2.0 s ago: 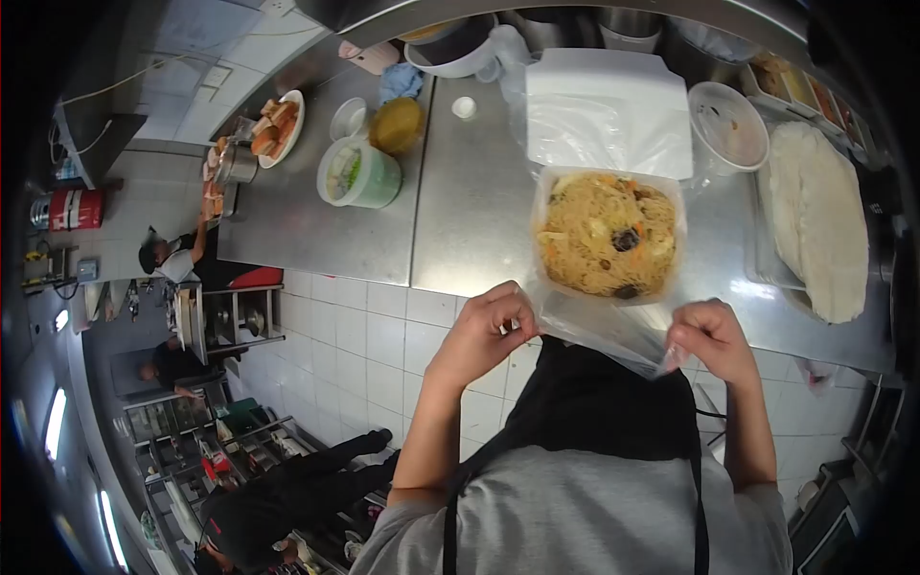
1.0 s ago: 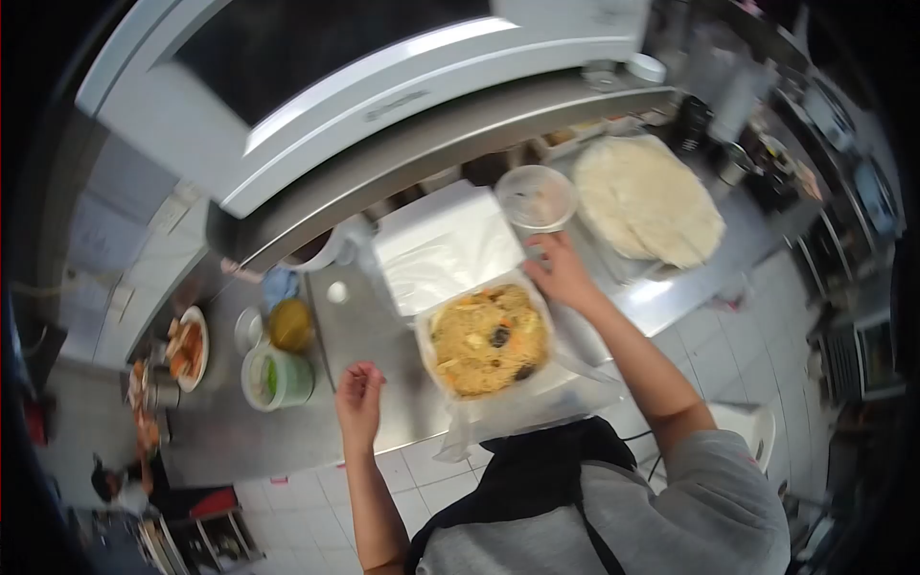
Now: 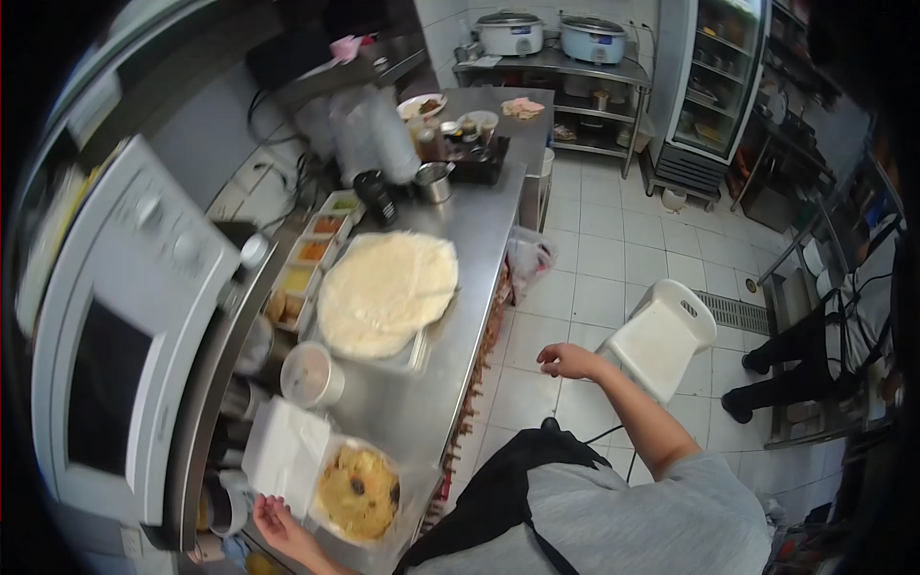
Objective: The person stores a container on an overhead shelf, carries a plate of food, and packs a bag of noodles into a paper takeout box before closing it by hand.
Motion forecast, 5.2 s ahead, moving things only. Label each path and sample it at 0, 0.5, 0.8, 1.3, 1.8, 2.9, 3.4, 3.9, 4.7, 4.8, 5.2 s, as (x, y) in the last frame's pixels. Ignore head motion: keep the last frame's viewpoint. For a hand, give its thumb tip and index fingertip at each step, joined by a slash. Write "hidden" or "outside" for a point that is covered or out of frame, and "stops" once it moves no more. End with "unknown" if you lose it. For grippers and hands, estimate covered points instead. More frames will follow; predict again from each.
small metal tongs: hidden (439, 172) (439, 172) (444, 166) (498, 141) (347, 520) (341, 516) (332, 514) (320, 521) (316, 510) (331, 493)
left hand: (277, 501)/(262, 494) (476, 275)/(476, 269) (451, 188)/(452, 178) (442, 170)/(446, 160) (494, 152)/(503, 133) outside outside stops
right hand: (542, 369)/(541, 361) (558, 358)/(558, 366) (588, 337)/(587, 344) (608, 326)/(610, 330) (597, 283)/(589, 287) (355, 515)/(350, 505) (347, 508)/(344, 502) (340, 509)/(337, 501) (324, 517)/(321, 511) (323, 508)/(318, 501) (345, 496)/(338, 485)

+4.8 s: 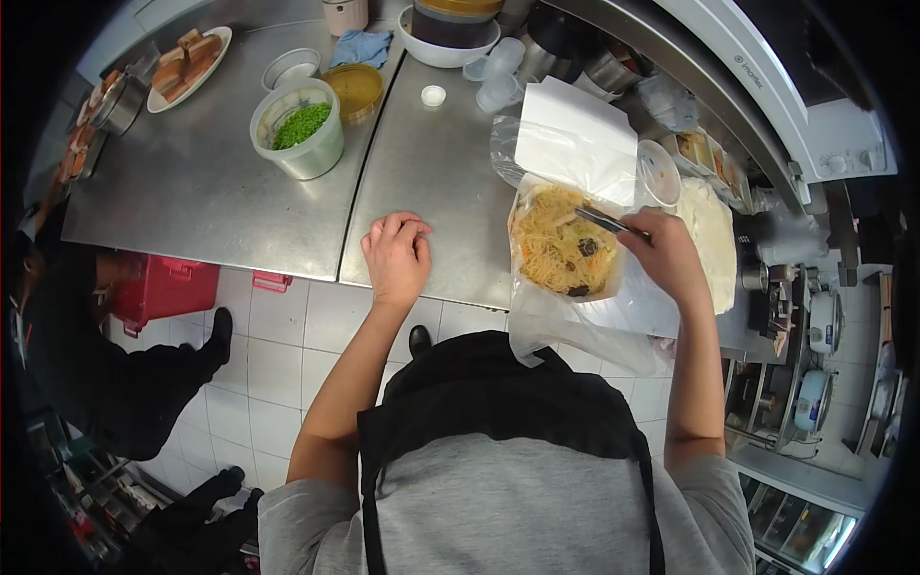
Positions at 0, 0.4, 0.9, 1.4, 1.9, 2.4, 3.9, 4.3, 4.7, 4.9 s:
noodles in clear plastic wrap: (565, 243) (565, 243) (565, 243) (565, 243) (565, 243) (565, 243) (569, 242) (590, 241) (592, 242) (579, 236)
small metal tongs: (608, 221) (609, 232) (614, 260) (664, 297) (768, 321) (761, 271) hidden hidden hidden hidden
left hand: (417, 238)/(425, 234) (421, 240)/(428, 235) (422, 241)/(430, 236) (428, 246)/(433, 242) (417, 241)/(419, 233) (475, 364)/(469, 341) (497, 112)/(494, 104) (519, 315)/(547, 282) (537, 198)/(534, 192) (529, 192)/(520, 168)
right hand: (621, 237)/(621, 227) (614, 254)/(621, 243) (617, 277)/(623, 272) (653, 310)/(647, 309) (764, 315)/(760, 316) (765, 276)/(760, 270) (667, 218)/(689, 196) (619, 328)/(634, 288) (645, 239)/(645, 235) (643, 239)/(640, 234)

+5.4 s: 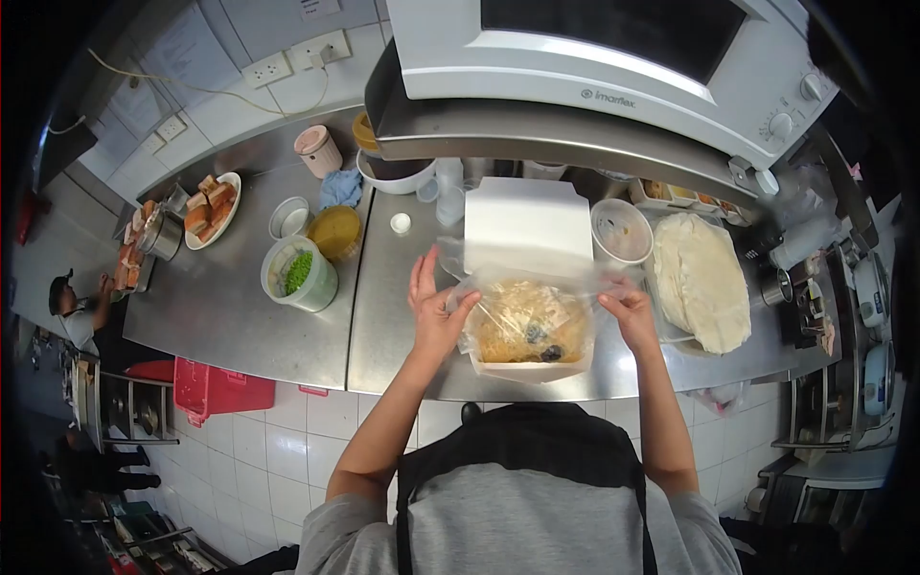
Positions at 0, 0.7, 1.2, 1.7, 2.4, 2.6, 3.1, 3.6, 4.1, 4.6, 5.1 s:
white paper takeout box: (528, 279) (528, 279) (528, 279) (528, 279) (528, 279) (528, 279) (528, 279) (528, 279) (528, 279) (528, 279) (532, 301)
left hand: (476, 297)/(471, 293) (474, 334)/(472, 330) (461, 307)/(470, 315) (479, 354)/(472, 315) (470, 322)/(460, 325) (468, 334)/(468, 328) (475, 330)/(474, 325) (478, 340)/(479, 337) (479, 341)/(478, 337) (473, 330)/(470, 329) (483, 247)/(483, 237)
right hand: (599, 302)/(599, 300) (611, 333)/(611, 339) (601, 320)/(609, 309) (595, 345)/(595, 322) (588, 323)/(598, 329) (593, 333)/(601, 333) (585, 337)/(586, 335) (582, 334)/(583, 331) (587, 334)/(587, 337) (594, 338)/(594, 337) (606, 258)/(605, 245)

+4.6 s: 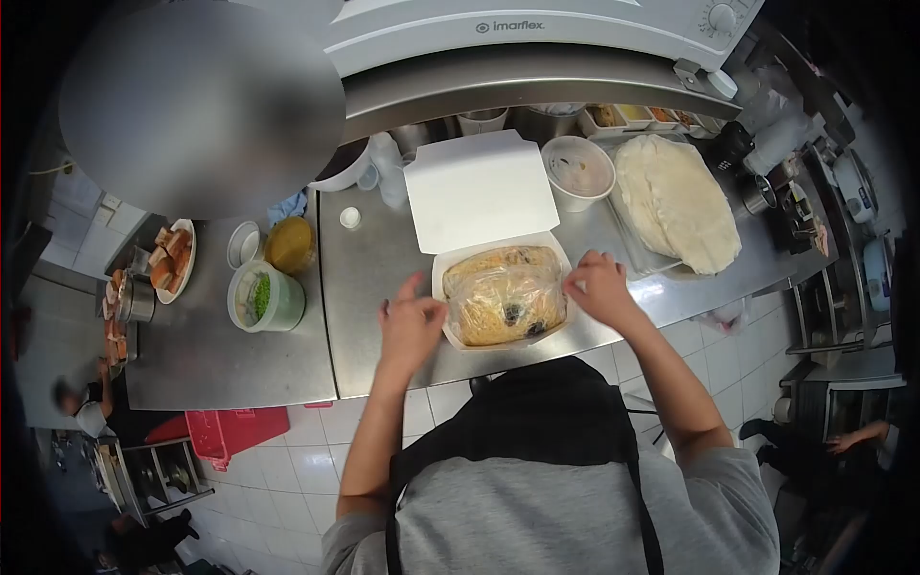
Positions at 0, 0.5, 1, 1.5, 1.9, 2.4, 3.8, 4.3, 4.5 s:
white paper takeout box: (492, 244) (498, 262) (493, 243) (495, 241) (498, 243) (510, 282) (505, 290) stops
left hand: (443, 308)/(440, 307) (428, 221)/(427, 210) (417, 188)/(421, 179) (415, 143)/(423, 157) (430, 160)/(428, 158) (464, 274)/(439, 239) (467, 355)/(457, 326) (454, 361)/(458, 326) (459, 359)/(459, 326)
right hand: (573, 286)/(573, 285) (563, 199)/(560, 186) (544, 158)/(536, 149) (531, 110)/(527, 134) (533, 135)/(532, 138) (569, 249)/(560, 223) (571, 328)/(562, 302) stops

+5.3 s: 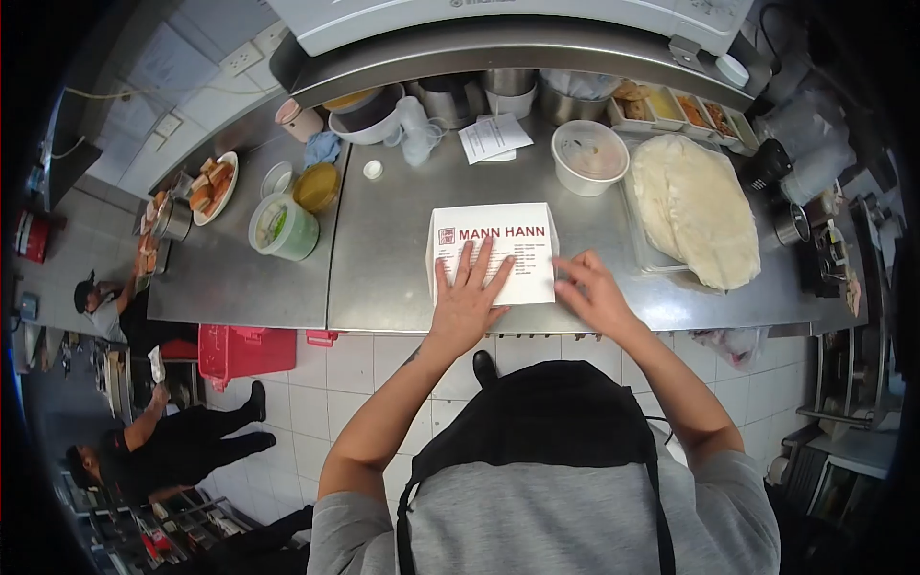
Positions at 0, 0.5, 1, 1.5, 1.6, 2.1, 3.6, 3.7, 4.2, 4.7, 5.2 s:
white paper takeout box: (493, 254) (492, 254) (492, 254) (501, 247) (502, 249) (614, 273) hidden hidden (779, 274) stops
left hand: (507, 309)/(509, 257) (504, 307)/(512, 258) (466, 304)/(461, 251) (483, 305)/(471, 260) (478, 304)/(467, 259) (569, 321)/(585, 270) unknown
right hand: (560, 288)/(556, 264) (553, 266)/(555, 236) (525, 308)/(524, 255) (541, 292)/(539, 243) (538, 294)/(538, 243) (639, 341)/(660, 289) unknown

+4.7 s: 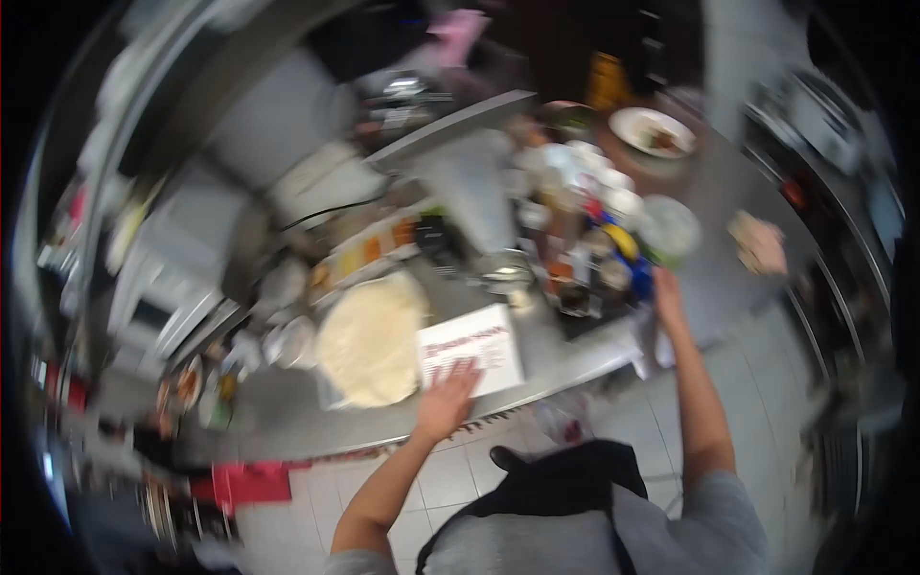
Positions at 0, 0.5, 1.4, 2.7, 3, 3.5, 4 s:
white paper takeout box: (470, 355) (470, 355) (470, 355) (471, 357) (471, 357) (473, 356) (488, 381)
left hand: (471, 401)/(479, 369) (470, 404)/(476, 374) (465, 397)/(475, 367) (468, 403)/(469, 386) (477, 399)/(471, 381) (480, 350)/(457, 318) (469, 359)/(440, 374)
right hand: (654, 271)/(653, 270) (662, 264)/(660, 263) (684, 316)/(674, 314) (479, 399)/(486, 380) (487, 409)/(491, 380) (679, 334)/(680, 323) (639, 255)/(638, 260)

